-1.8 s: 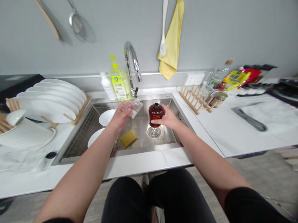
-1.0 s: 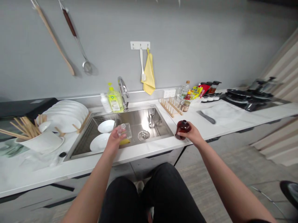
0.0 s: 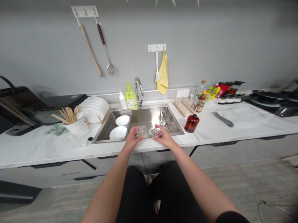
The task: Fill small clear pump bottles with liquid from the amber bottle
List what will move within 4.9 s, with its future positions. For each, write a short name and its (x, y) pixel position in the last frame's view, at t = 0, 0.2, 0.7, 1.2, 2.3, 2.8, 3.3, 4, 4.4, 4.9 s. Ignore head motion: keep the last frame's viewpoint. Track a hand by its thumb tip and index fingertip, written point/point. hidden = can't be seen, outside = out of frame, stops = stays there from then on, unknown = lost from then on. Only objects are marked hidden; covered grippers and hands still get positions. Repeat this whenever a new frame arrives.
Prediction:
small clear square bottle: (142, 131) (146, 134) (149, 132) (149, 134) (152, 155) (159, 180) (161, 197) (161, 193) stops
white pump head with tube: (86, 142) (86, 142) (86, 142) (87, 145) (128, 154) (145, 176) (154, 185) (155, 181) (155, 182) (156, 178)
left hand: (145, 137)/(139, 129) (148, 141)/(144, 131) (136, 133)/(135, 128) (85, 142)/(78, 145) (130, 157)/(125, 153) (147, 184)/(149, 181) (158, 199)/(159, 183) (156, 198)/(155, 177) (157, 195)/(153, 175) (157, 193)/(152, 170)
right hand: (153, 138)/(154, 127) (146, 142)/(148, 127) (148, 139)/(150, 130) (148, 140)/(150, 131) (151, 163)/(152, 148) (160, 190)/(160, 170) (160, 206)/(160, 185) (160, 204)/(160, 182) (158, 206)/(159, 181) (158, 205)/(160, 179)

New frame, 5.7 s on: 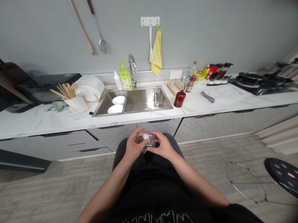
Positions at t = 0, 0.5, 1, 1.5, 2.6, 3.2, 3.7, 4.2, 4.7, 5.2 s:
small clear square bottle: (149, 141) (148, 141) (145, 137) (116, 127) (70, 121) (72, 117) stops
white pump head with tube: (146, 136) (145, 135) (140, 133) (111, 124) (65, 121) hidden hidden hidden hidden hidden
black bottle cap: (91, 113) (91, 113) (91, 113) (91, 113) (91, 113) (91, 113) (91, 113) (103, 111) (116, 109) (129, 108)
left hand: (149, 140)/(143, 129) (147, 139)/(145, 128) (142, 136)/(139, 128) (118, 127)/(110, 123) (76, 120)/(62, 119) (126, 107)/(126, 105) (127, 108)/(127, 105) (96, 114)/(96, 113) (118, 109)/(118, 109) (130, 108)/(130, 107)
right hand: (146, 149)/(148, 134) (147, 147)/(148, 133) (142, 143)/(144, 130) (132, 138)/(133, 122) (150, 112)/(150, 111) (151, 111)/(151, 111) (152, 108)/(153, 109) (152, 108)/(153, 109) (152, 108)/(153, 108) (177, 103)/(190, 98)

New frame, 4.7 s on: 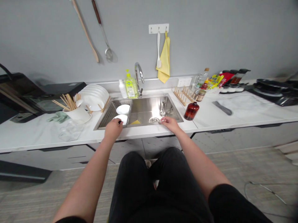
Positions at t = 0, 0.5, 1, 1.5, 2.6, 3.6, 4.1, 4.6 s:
amber bottle: (191, 111) (191, 111) (192, 112) (182, 132) (164, 175) stops
black bottle cap: (120, 122) (135, 121) (134, 120) (137, 124) (160, 176) hidden hidden hidden
left hand: (122, 122)/(122, 122) (136, 121)/(136, 120) (135, 121)/(137, 119) (139, 125)/(136, 125) (157, 176)/(168, 168) (159, 175)/(159, 173) (158, 177)/(165, 167) (160, 175)/(157, 173)
right hand: (160, 122)/(161, 122) (190, 117)/(204, 111) (185, 113)/(195, 109) (173, 138)/(180, 127) (158, 183)/(161, 162) stops

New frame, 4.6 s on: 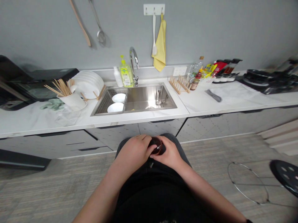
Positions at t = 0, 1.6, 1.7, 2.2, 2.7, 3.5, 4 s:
amber bottle: (158, 147) (80, 113) (80, 112) (75, 107) (79, 111) stops
left hand: (153, 146)/(151, 146) (95, 107)/(85, 105) (95, 107)/(86, 106) (98, 106)/(93, 103) (128, 108)/(124, 103) (128, 109)/(126, 105) (75, 104)/(68, 105)
right hand: (152, 155)/(153, 139) (163, 122)/(163, 112) (163, 121)/(163, 112) (165, 108)/(166, 106) (161, 105)/(162, 101) (161, 106)/(162, 103) (160, 109)/(161, 106)

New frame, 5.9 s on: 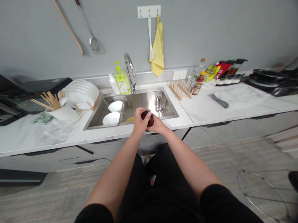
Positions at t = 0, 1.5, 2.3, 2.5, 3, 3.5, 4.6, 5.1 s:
amber bottle: (148, 119) (147, 118) (147, 120) (148, 120) (148, 120) (147, 120) (181, 115) (190, 110)
small clear square bottle: (57, 133) (57, 133) (57, 133) (57, 133) (57, 133) (57, 133) (54, 134) (128, 118)
white pump head with tube: hidden hidden hidden hidden hidden hidden (49, 135) (127, 114)
black bottle cap: (145, 115) (144, 113) (122, 112) (97, 124) (77, 130) stops
left hand: (150, 112)/(146, 111) (149, 112)/(147, 112) (124, 112)/(124, 110) (100, 122)/(100, 121) (82, 130)/(77, 131) (80, 131)/(78, 130) (77, 132)/(51, 131) (132, 123)/(124, 112)
right hand: (144, 129)/(143, 115) (143, 129)/(142, 114) (144, 130)/(144, 116) (144, 130)/(145, 117) (143, 130)/(145, 117) (143, 129)/(146, 117) (174, 120)/(179, 112) (181, 116)/(190, 108)

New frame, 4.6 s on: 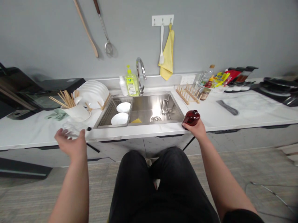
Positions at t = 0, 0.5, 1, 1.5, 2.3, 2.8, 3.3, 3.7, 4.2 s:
amber bottle: (190, 120) (199, 116) (198, 116) (202, 117) (193, 109) stops
small clear square bottle: (72, 130) (139, 120) (146, 119) (147, 119) (146, 120) (151, 119) stops
white pump head with tube: (66, 131) (137, 116) (145, 116) (145, 116) (145, 116) (150, 115) stops
left hand: (89, 130)/(68, 128) (141, 124)/(134, 114) (148, 125)/(143, 115) (148, 125)/(143, 115) (148, 125)/(143, 115) (151, 124)/(150, 114) (152, 118)/(150, 117) (147, 118)/(147, 115) (149, 119)/(147, 114)
right hand: (183, 124)/(188, 117) (190, 120)/(198, 113) (171, 115)/(173, 111) (193, 122)/(209, 117) (195, 112)/(203, 108) (150, 126)/(151, 114) stops

